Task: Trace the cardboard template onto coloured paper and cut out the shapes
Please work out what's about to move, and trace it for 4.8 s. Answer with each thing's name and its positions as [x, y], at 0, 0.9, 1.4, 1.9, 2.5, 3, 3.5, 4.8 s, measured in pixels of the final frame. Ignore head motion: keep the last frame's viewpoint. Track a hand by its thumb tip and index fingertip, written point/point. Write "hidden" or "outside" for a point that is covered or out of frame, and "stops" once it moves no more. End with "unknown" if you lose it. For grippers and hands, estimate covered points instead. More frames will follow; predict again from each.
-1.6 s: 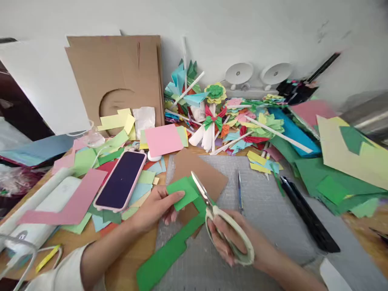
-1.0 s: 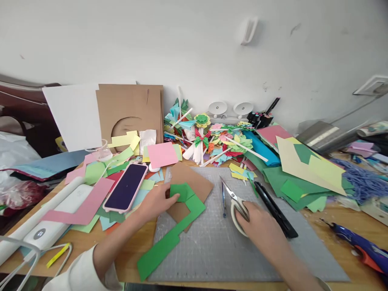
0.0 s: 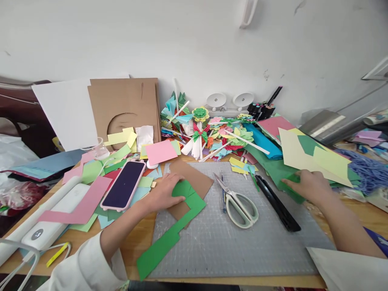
long notched green paper: [167, 241] [167, 241] [167, 241] [167, 241] [166, 239] [169, 233] stops
small green paper squares: [293, 186] [294, 187] [290, 185] [184, 207] [187, 228] [186, 199] [190, 199] [184, 190]
small green paper rectangle: [180, 189] [181, 191] [171, 188] [167, 185] [165, 183] [170, 191] [171, 188] hidden
left hand: [184, 197]/[186, 182] [185, 201]/[184, 186] [179, 192]/[175, 185] [177, 187]/[173, 181] [174, 182]/[171, 179] [179, 191]/[177, 186] [174, 181]/[176, 177] [180, 184]/[189, 188]
right hand: [285, 177]/[296, 176] [289, 183]/[298, 181] [281, 178]/[288, 180] [190, 194]/[194, 194] [188, 238]/[189, 214] [193, 196]/[196, 198] [193, 191]/[195, 192] [192, 191]/[191, 195]

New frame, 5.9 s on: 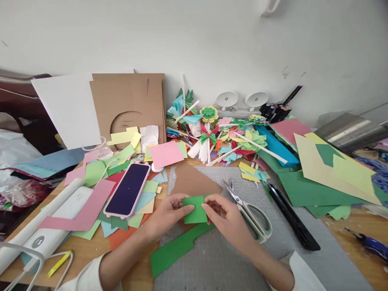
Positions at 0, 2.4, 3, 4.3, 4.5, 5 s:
small green paper squares: [195, 209] [231, 195] [195, 215] [193, 201] [192, 201] [194, 204]
left hand: [197, 205]/[197, 208] [206, 272]/[217, 258] [192, 209]/[180, 214] [184, 201]/[192, 196] [185, 201]/[191, 196] [185, 205]/[194, 198]
right hand: [203, 204]/[204, 208] [238, 189]/[239, 193] [208, 209]/[214, 214] [206, 200]/[205, 207] [205, 202]/[207, 210] [202, 206]/[203, 210]

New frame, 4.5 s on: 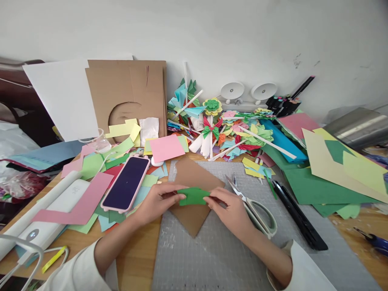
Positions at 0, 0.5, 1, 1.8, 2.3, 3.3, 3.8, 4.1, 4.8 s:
small green paper squares: [193, 196] [196, 200] [197, 198] [318, 190] [328, 202] stops
pink paper rectangle: [167, 148] [167, 148] [167, 148] [166, 145] [129, 124] [143, 121] [149, 120] [156, 218] [158, 133]
notched light green paper: [184, 143] [184, 143] [184, 143] [184, 143] [184, 143] [170, 141] [149, 125] [190, 190] [236, 236]
left hand: [185, 196]/[192, 191] [185, 200]/[196, 193] [187, 202]/[200, 195] [169, 160]/[175, 151] [108, 123]/[104, 103] [156, 143]/[163, 139] [145, 129]/[148, 133] [170, 189]/[170, 194] [156, 151]/[170, 144]
right hand: [207, 197]/[208, 206] [204, 201]/[204, 206] [207, 199]/[197, 192] [328, 184]/[341, 199] [323, 188]/[339, 198] [217, 227]/[204, 227] [222, 241]/[201, 219] [227, 186]/[221, 179] [251, 245]/[251, 245]

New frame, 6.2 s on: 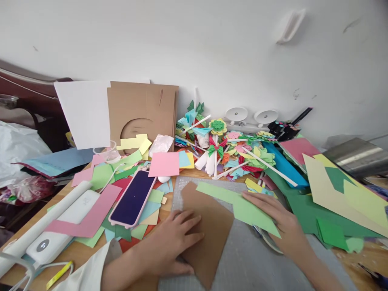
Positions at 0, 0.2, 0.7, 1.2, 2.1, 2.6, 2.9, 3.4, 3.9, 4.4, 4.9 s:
notched light green paper: [242, 206] [209, 201] [207, 209] [207, 209] [205, 211] [202, 195] [201, 207] [186, 212] [182, 209] stops
brown cardboard piece: [207, 230] [205, 238] [203, 245] [206, 245] [201, 255] stops
blue ballpoint pen: [238, 216] [238, 216] [238, 216] [241, 201] [243, 206] [238, 195] [226, 220] [217, 220] [200, 217] [199, 222] [199, 222]
left hand: [194, 279]/[208, 237] outside/[214, 267] [184, 273]/[190, 230] [186, 261]/[191, 228] [198, 243]/[208, 222] [197, 214]/[200, 193] [184, 204]/[199, 198] [185, 204]/[190, 199] [179, 201]/[184, 200] [169, 198]/[183, 198] [169, 198]/[183, 198]
right hand: [258, 211]/[243, 196] [232, 196]/[214, 190] [253, 225]/[248, 226] [244, 222]/[237, 217] [225, 207]/[234, 195] [221, 194]/[229, 186] [219, 228]/[217, 219] [209, 219]/[204, 220] [199, 224]/[194, 221] [203, 219]/[192, 219] [203, 220]/[192, 218]

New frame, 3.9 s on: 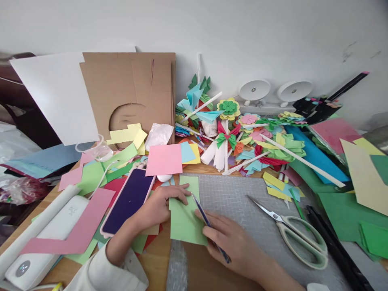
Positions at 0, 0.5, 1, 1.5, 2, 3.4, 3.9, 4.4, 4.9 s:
notched light green paper: [187, 215] [184, 214] [183, 214] [184, 214] [185, 213] [212, 191] stops
blue ballpoint pen: [210, 227] [210, 233] [210, 234] [211, 232] [212, 231] [249, 202] stops
left hand: [183, 208]/[189, 208] [170, 204]/[187, 203] [171, 203]/[187, 203] [169, 202]/[187, 202] [170, 203]/[188, 201] [185, 201]/[198, 195] [192, 205]/[198, 191] [192, 205]/[195, 188] [192, 205]/[196, 188]
right hand: [210, 240]/[203, 236] [215, 232]/[200, 231] [215, 234]/[200, 230] [217, 233]/[200, 229] [218, 232]/[200, 228] [234, 202]/[242, 201] [234, 200]/[242, 201] [235, 200]/[244, 201] [233, 198]/[239, 198]

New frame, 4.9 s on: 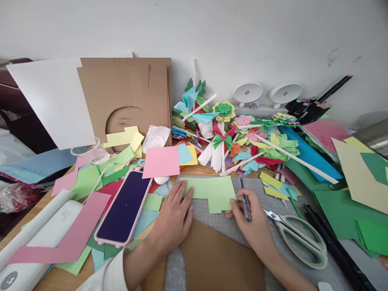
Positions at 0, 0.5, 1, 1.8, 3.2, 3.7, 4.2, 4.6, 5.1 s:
notched light green paper: [212, 192] [212, 193] [212, 192] [212, 192] [203, 191] stops
blue ballpoint pen: [246, 202] [244, 202] [244, 201] [244, 202] [218, 165] [215, 165] stops
right hand: [230, 198]/[237, 199] [231, 198]/[237, 199] [232, 199]/[237, 199] [231, 199]/[236, 199] [194, 169]/[205, 173] [198, 172]/[205, 174] stops

